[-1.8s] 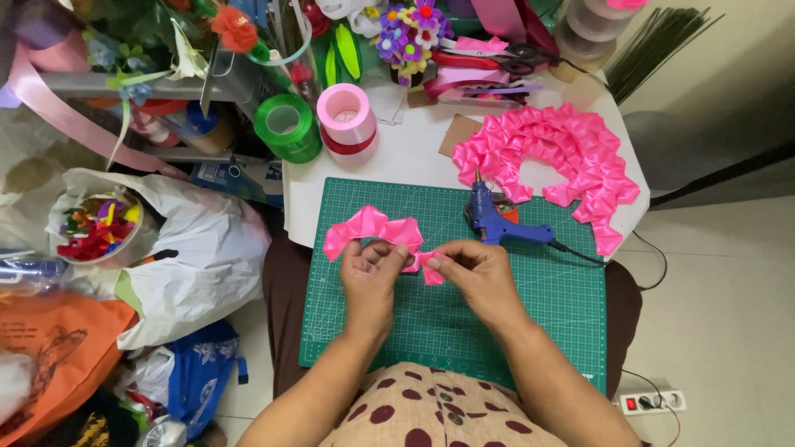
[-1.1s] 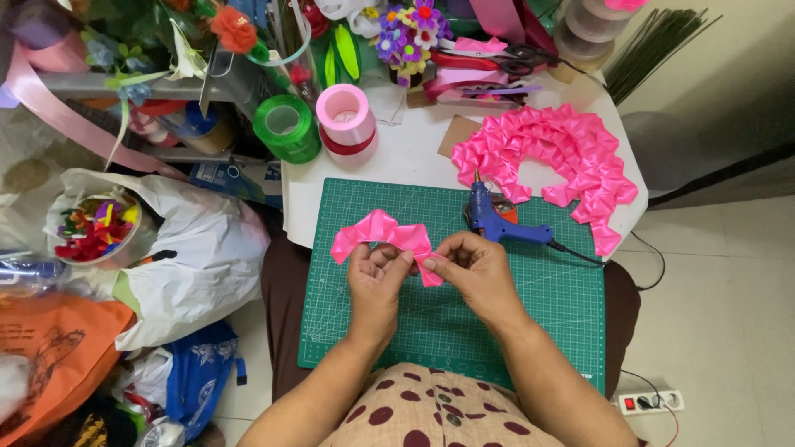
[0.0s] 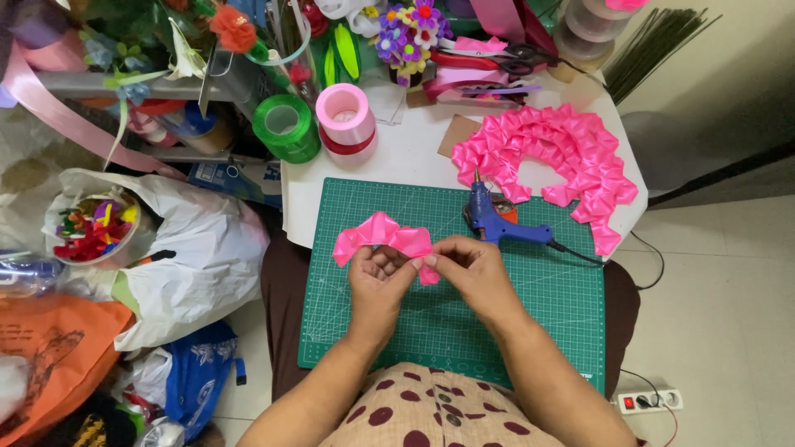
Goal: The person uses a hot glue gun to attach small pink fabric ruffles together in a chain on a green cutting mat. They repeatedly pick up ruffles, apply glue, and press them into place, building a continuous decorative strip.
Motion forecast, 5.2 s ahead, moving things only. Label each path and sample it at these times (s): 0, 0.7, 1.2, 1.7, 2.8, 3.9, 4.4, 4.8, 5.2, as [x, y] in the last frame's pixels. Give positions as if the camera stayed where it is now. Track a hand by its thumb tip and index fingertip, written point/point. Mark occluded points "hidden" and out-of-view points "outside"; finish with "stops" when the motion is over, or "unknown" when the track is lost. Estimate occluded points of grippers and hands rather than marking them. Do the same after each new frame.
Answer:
blue hot glue gun: [493, 223] [493, 223] [487, 223] [498, 244] [467, 288] [486, 214] [493, 217] stops
pink satin petal chain: [379, 230] [381, 230] [374, 223] [367, 219] [364, 220] [351, 217] [338, 217] stops
small pink satin petal: [429, 269] [431, 269] [419, 249] [404, 237] [401, 231] [386, 226] [372, 224] stops
small pink satin petal: hidden hidden hidden hidden hidden [403, 239] [396, 247] [396, 244] [430, 236]
left hand: [423, 258]/[396, 249] [423, 263]/[395, 251] [414, 255]/[382, 237] [402, 245]/[366, 235] [398, 243]/[368, 239] [384, 236]/[350, 238] [373, 234]/[340, 232] stops
right hand: [422, 260]/[420, 253] [426, 255]/[424, 255] [497, 241]/[487, 208] [492, 266]/[498, 242] [465, 313]/[469, 296] [505, 232]/[497, 199] [393, 262]/[387, 240] [392, 257]/[392, 224] [429, 239]/[429, 215]

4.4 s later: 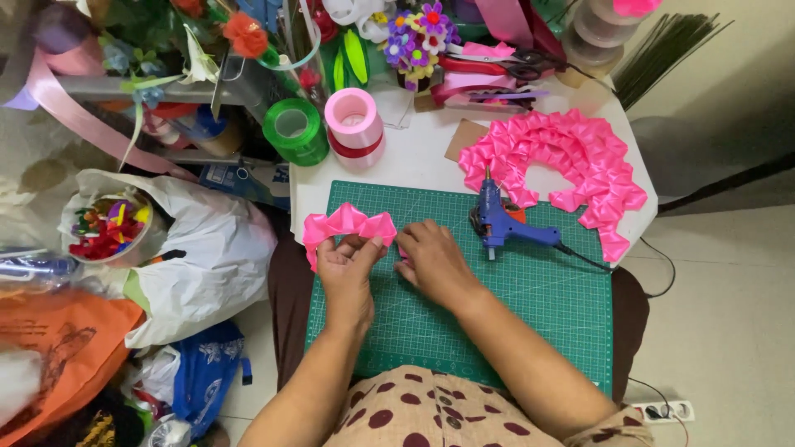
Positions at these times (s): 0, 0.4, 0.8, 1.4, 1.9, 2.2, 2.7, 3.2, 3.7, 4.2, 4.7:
blue hot glue gun: [499, 222] [499, 222] [499, 222] [499, 222] [499, 222] [499, 222] [499, 222] [499, 222] [498, 220] [510, 233] [504, 290]
pink satin petal chain: [347, 220] [350, 219] [349, 221] [373, 229] [378, 231] [379, 233] [381, 234] [390, 241] [378, 230] [385, 228] [386, 222]
small pink satin petal: [380, 227] [384, 225] [383, 227] [410, 235] [413, 236] [414, 238] [412, 240] [419, 245] [421, 244] hidden hidden
small pink satin petal: [404, 251] [404, 247] [437, 240] [441, 258] [439, 257] [440, 257] [442, 259] [447, 257] hidden hidden hidden
left hand: [381, 237]/[348, 235] [384, 235]/[353, 235] [387, 235]/[354, 237] [413, 244]/[380, 240] [415, 247]/[382, 237] [422, 251]/[385, 237] [425, 256]/[384, 232] [438, 265]/[401, 236] [410, 248]/[381, 224] [414, 248]/[394, 238] [407, 237]/[402, 232]
right hand: [400, 266]/[395, 243] [399, 260]/[400, 227] [436, 243]/[437, 219] [439, 257]/[443, 245] [435, 256]/[445, 250] [435, 255]/[445, 250] [428, 254]/[427, 238] [429, 250]/[430, 247] [520, 244]/[513, 208] [507, 255]/[514, 234] [492, 308]/[497, 285]

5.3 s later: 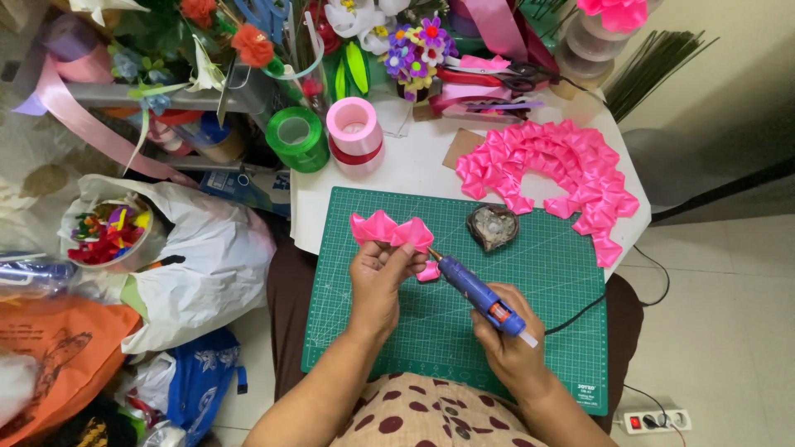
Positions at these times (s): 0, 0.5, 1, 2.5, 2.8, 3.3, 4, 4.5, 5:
blue hot glue gun: [482, 297] [485, 294] [483, 297] [504, 235] stops
pink satin petal chain: [389, 230] [390, 232] [391, 231] [369, 226] [375, 229] [382, 231] [392, 239] [400, 244] [408, 247]
small pink satin petal: [429, 271] [429, 271] [429, 271] [423, 265] [422, 261] [451, 277] [451, 262] stops
left hand: [411, 245]/[408, 241] [420, 252]/[408, 242] [419, 252]/[407, 241] [399, 239]/[382, 232] [405, 243]/[389, 235] [413, 245]/[397, 238] [425, 252]/[409, 247] [429, 256]/[417, 250] [430, 257]/[422, 252]
right hand: [474, 314]/[478, 295] [478, 312]/[482, 299] [475, 313]/[481, 305] [437, 286]/[428, 269] [430, 267]/[423, 258] [467, 273]/[447, 252] [442, 261]/[449, 258] stops

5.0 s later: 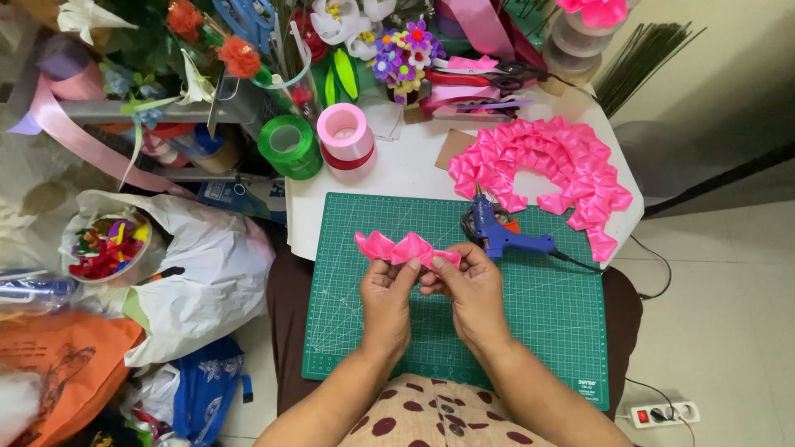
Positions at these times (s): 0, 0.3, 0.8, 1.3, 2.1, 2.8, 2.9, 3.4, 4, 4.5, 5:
pink satin petal chain: [397, 250] [401, 251] [394, 250] [396, 248] [397, 249] [397, 257] [396, 259] [405, 257] [431, 279] stops
small pink satin petal: [443, 260] [445, 260] [441, 262] [446, 267] [448, 270] [448, 280] [451, 282] [465, 289] [481, 315] [487, 313] [488, 316]
left hand: [420, 258]/[412, 254] [421, 259]/[415, 254] [428, 263]/[410, 252] [431, 267]/[409, 254] [431, 266]/[405, 246] [427, 279]/[398, 240] [429, 282]/[399, 241] [371, 255]/[403, 241] [417, 250]/[420, 233] [405, 249]/[392, 224] [423, 259]/[406, 230]
right hand: [433, 257]/[441, 255] [435, 257]/[442, 256] [431, 262]/[438, 256] [432, 262]/[434, 260] [432, 264]/[433, 267] [430, 276]/[434, 274] [433, 276]/[436, 281] [455, 290]/[456, 288] [476, 325]/[470, 309] [482, 329]/[491, 304] [482, 322]/[486, 295]

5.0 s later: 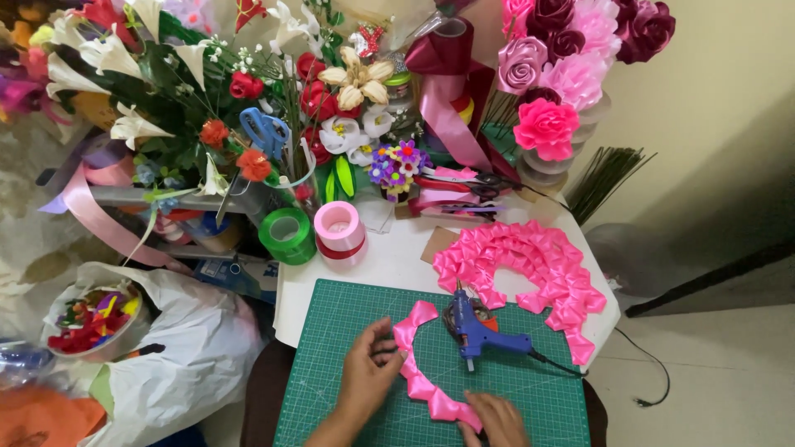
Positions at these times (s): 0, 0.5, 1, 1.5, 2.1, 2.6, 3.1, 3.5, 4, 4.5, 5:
pink satin petal chain: [414, 374] [414, 375] [426, 346] [529, 233] [534, 244] [534, 244] [534, 244] [534, 244] hidden hidden hidden
small pink satin petal: [470, 417] [460, 420] [463, 362] hidden hidden hidden hidden hidden hidden hidden hidden
left hand: [403, 351]/[390, 320] [396, 370]/[424, 359] [398, 344]/[402, 335] [489, 244]/[490, 218] [424, 241]/[426, 218] [308, 111]/[298, 99] [321, 101]/[314, 98] [374, 167]/[363, 133] [397, 305]/[391, 288] [398, 303]/[403, 289] [430, 326]/[437, 295]
right hand: [464, 423]/[468, 393] [451, 418]/[454, 400] [443, 378]/[441, 339] [557, 268]/[573, 261] [488, 424]/[487, 403] unknown

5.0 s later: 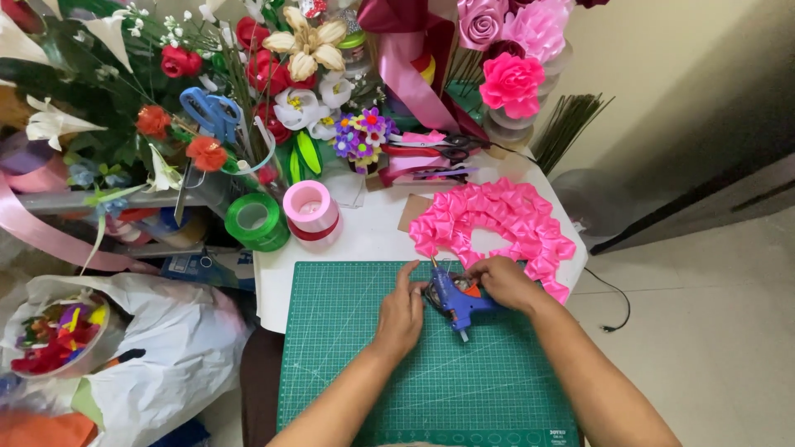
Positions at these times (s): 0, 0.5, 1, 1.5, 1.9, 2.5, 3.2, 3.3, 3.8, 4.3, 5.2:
short pink ruffle strip: hidden hidden hidden hidden [459, 206] [463, 196] [365, 219] [365, 219] [380, 212] [393, 243] [357, 223]
curved pink ruffle strip: hidden hidden hidden hidden hidden hidden [490, 193] [489, 191] [469, 198] [420, 196] [358, 201]
left hand: [413, 292]/[416, 262] [372, 302]/[357, 273] [363, 291]/[353, 276] [359, 292]/[353, 277] [357, 290]/[349, 274] [439, 162]/[494, 204] [379, 184]/[392, 189] [375, 183]/[392, 191] [385, 165]/[411, 180] [386, 180]/[435, 214] [366, 185]/[385, 186]
right hand: [485, 277]/[467, 279] [451, 251]/[444, 216] [496, 192]/[494, 180] [466, 208]/[462, 209] [453, 215]/[452, 210] [481, 204]/[471, 202] [502, 206]/[511, 181] [506, 200]/[510, 179] [482, 210]/[471, 177] [445, 198]/[434, 172] [508, 190]/[504, 176]

